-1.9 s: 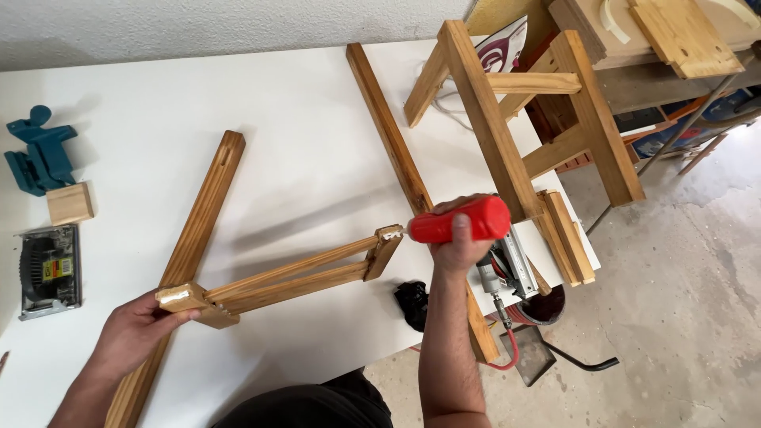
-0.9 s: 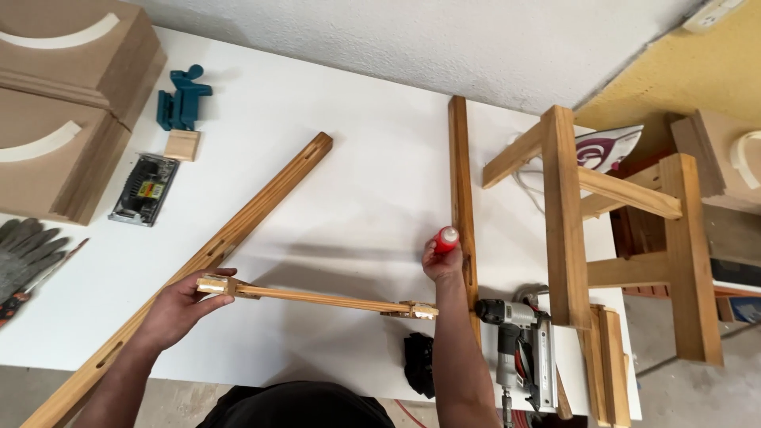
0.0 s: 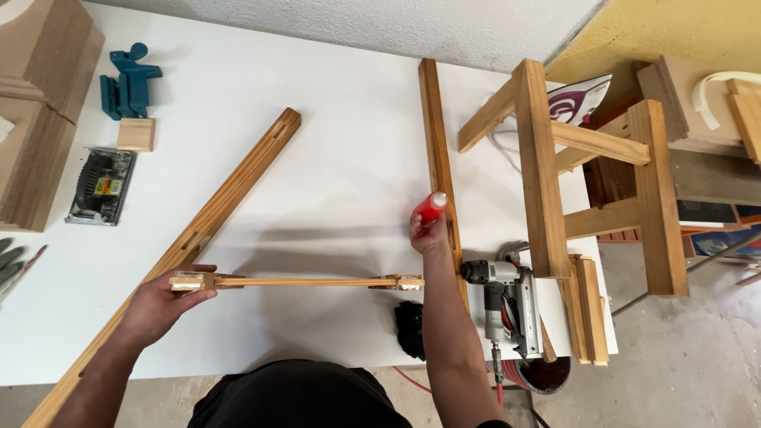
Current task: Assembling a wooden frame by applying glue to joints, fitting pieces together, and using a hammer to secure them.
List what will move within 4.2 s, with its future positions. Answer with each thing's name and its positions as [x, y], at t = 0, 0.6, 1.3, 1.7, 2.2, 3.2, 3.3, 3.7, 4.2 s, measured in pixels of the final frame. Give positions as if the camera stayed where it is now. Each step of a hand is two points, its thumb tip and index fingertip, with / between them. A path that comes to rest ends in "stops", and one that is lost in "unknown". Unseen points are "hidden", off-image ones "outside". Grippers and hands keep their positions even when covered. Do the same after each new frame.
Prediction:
small wooden frame with glued tenons: [300, 282] [300, 278] [298, 246] [307, 236] [347, 236] [327, 267] [322, 273] [297, 261] [265, 253]
long wooden rail with mortises: [178, 257] [178, 257] [178, 257] [178, 257] [178, 257] [157, 297] stops
left hand: [214, 293]/[214, 275] [213, 289]/[214, 271] [210, 275]/[195, 260] [189, 259]/[187, 232] [181, 195]/[192, 189] [161, 310]/[171, 280] [170, 295]/[169, 271] [167, 280]/[175, 246] [138, 280]/[137, 249]
right hand: [439, 199]/[419, 209] [431, 273]/[403, 257] [389, 248]/[396, 229] [419, 240]/[410, 232] [450, 278]/[442, 264] [438, 300]/[425, 288] [433, 299]/[420, 287] [417, 276]/[404, 274] [384, 279]/[381, 260]

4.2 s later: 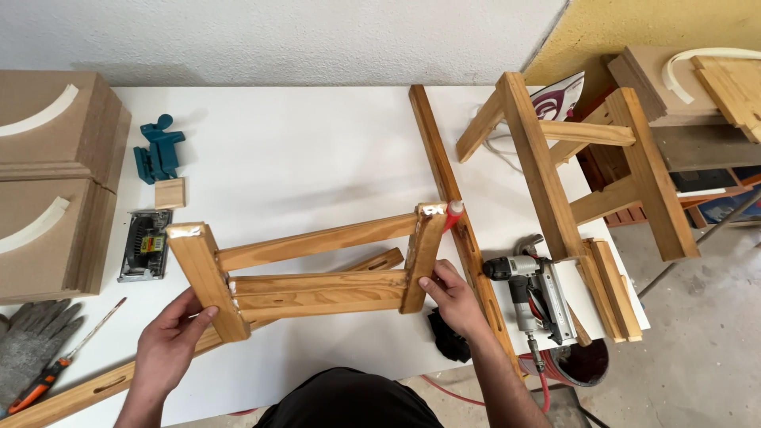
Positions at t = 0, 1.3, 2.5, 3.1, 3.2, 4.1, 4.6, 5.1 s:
small wooden frame with glued tenons: [315, 271] [328, 300] [320, 302] [320, 300] [320, 301] [330, 301] [324, 301] [321, 302]
left hand: [212, 310]/[206, 284] [210, 313]/[193, 304] [206, 325]/[191, 304] [209, 324]/[192, 301] [209, 325]/[192, 302] [214, 321]/[197, 307] [213, 323]/[197, 306] [209, 330]/[193, 307]
right hand: [423, 278]/[415, 263] [426, 274]/[432, 250] stops

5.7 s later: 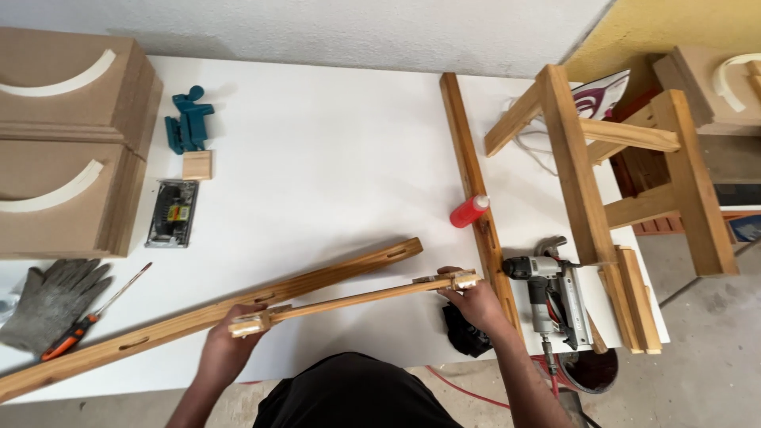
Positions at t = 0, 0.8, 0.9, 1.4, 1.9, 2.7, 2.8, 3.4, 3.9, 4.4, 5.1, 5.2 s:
red glue bottle: [468, 212] [468, 212] [468, 212] [468, 212] [468, 212] [468, 212] [468, 212] [332, 222] [291, 220] stops
small wooden frame with glued tenons: [354, 302] [354, 310] [355, 310] [355, 311] [344, 318] [306, 319] [304, 320] [301, 341] [306, 351] [303, 345] [284, 345] [284, 347]
long wooden rail with mortises: [214, 314] [214, 314] [234, 299] [229, 267] [207, 250] [209, 258] stops
long wooden rail with mortises: [477, 199] [477, 199] [477, 199] [477, 199] [477, 199] [477, 199] [477, 199] [477, 199] [487, 214] [479, 215] [420, 249] [422, 256]
left hand: [269, 329]/[260, 312] [249, 337]/[257, 304] [240, 323]/[239, 291] [229, 289]/[214, 273] [214, 271]/[189, 264] [233, 347]/[237, 322] [232, 347]/[234, 324] [214, 380]/[218, 340] [212, 378]/[227, 349] [205, 382]/[224, 343] [184, 372]/[198, 345] [191, 377]/[201, 349]
right hand: [442, 290]/[440, 274] [422, 301]/[430, 281] [419, 300]/[430, 281] [420, 304]/[428, 284] [414, 305]/[424, 285] [449, 267]/[466, 253] [465, 232]/[493, 222] [327, 237]/[334, 212] [491, 309]/[517, 305] [491, 287]/[489, 298] [404, 335]/[417, 332] [398, 339]/[415, 332]

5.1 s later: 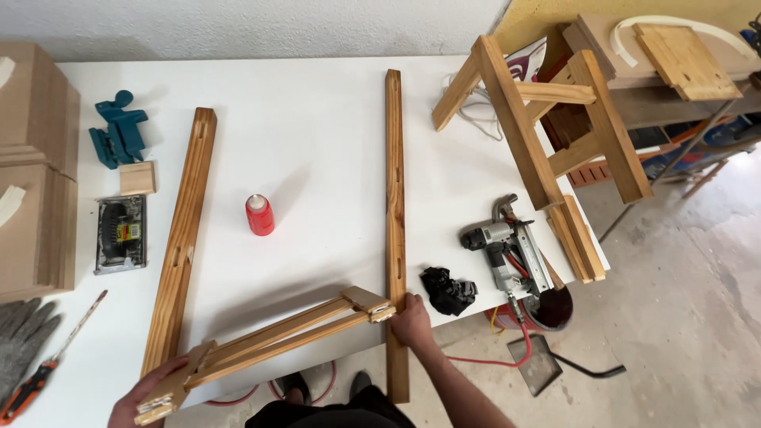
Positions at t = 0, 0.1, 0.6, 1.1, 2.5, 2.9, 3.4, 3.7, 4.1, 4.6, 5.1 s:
small wooden frame with glued tenons: [276, 344] [276, 346] [265, 335] [248, 325] [268, 304] [291, 282] [330, 267] [311, 278] [280, 298] [279, 292] [288, 288]
long wooden rail with mortises: [396, 222] [395, 226] [379, 254] [357, 276] [351, 261] [351, 261] [351, 261] [351, 261] [351, 261] [351, 261] [379, 258]
left hand: [175, 393]/[184, 362] [183, 396]/[188, 365] [189, 388]/[181, 367] [162, 402]/[159, 396] [218, 376]/[210, 373] [254, 379]/[241, 375] [288, 379]/[268, 371] [276, 382]/[256, 371] [264, 387]/[249, 387] [271, 378]/[252, 378] [273, 382]/[257, 377]
right hand: [390, 311]/[402, 306] [386, 316]/[400, 307] [354, 348]/[379, 320] [319, 377]/[349, 349] [340, 249]/[338, 248] [370, 221]/[355, 214] [384, 204]/[372, 185] [360, 214]/[349, 203] [326, 226]/[311, 213] [362, 392]/[365, 401] [387, 381]/[391, 379]

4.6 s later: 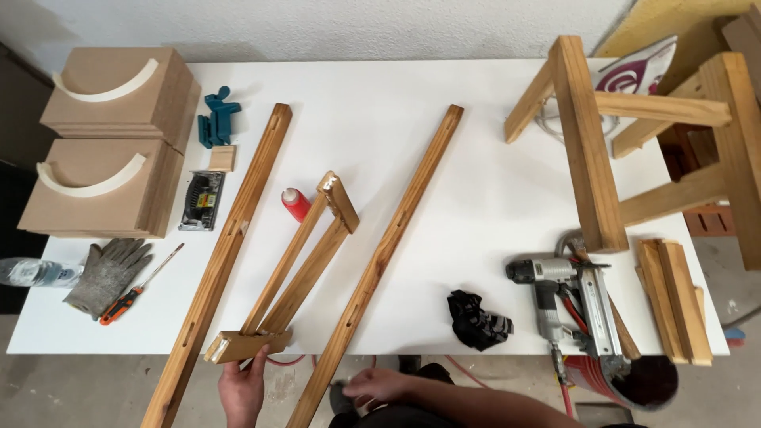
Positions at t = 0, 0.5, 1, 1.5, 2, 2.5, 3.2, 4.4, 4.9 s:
small wooden frame with glued tenons: [295, 273] [297, 270] [313, 284] [317, 273] [289, 270] [271, 270] [305, 293] [403, 177] [405, 179]
long wooden rail with mortises: [380, 259] [412, 263] [444, 259] [444, 252] [381, 276] [371, 279] stops
left hand: [265, 348]/[254, 343] [265, 352]/[256, 343] [299, 365]/[289, 346] [307, 353]/[292, 352] [256, 346]/[245, 337] [231, 350]/[218, 341] [239, 350]/[239, 347] [377, 258]/[357, 258] [379, 258]/[357, 259]
right hand: [344, 390]/[348, 400] [379, 389]/[386, 388] [430, 398]/[448, 402] [428, 395]/[443, 399] outside [335, 334]/[341, 328] [343, 214]/[351, 216] [450, 134]/[440, 110] [449, 141]/[444, 115]

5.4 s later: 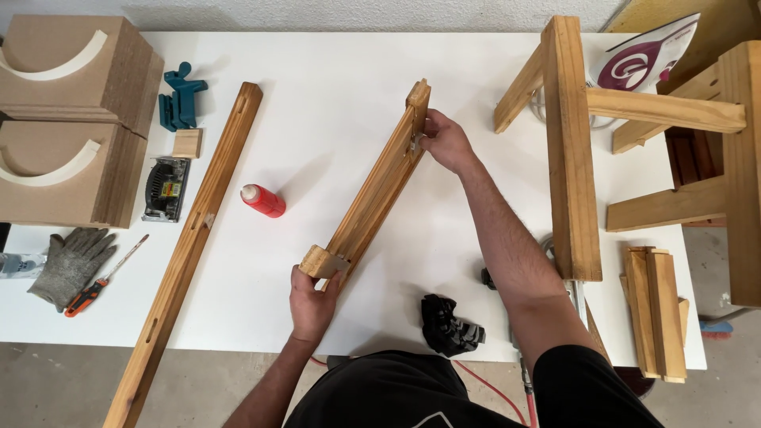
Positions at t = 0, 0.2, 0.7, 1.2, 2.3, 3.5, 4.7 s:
small wooden frame with glued tenons: [371, 188] [372, 188] [371, 191] [361, 196] [353, 195] [338, 228] [326, 220]
long wooden rail with mortises: [350, 264] [350, 264] [350, 264] [334, 283] [326, 297] [316, 297] [309, 296]
left hand: [339, 274]/[317, 266] [337, 274]/[315, 270] [343, 273]/[321, 263] [340, 280]/[329, 286] [352, 272]/[336, 278] [311, 303]/[300, 291] unknown
right hand: [419, 145]/[415, 112] [421, 145]/[415, 113] [425, 143]/[420, 121] [410, 167]/[414, 149] [410, 166]/[420, 152] [397, 202]/[418, 163] [592, 323]/[595, 312]

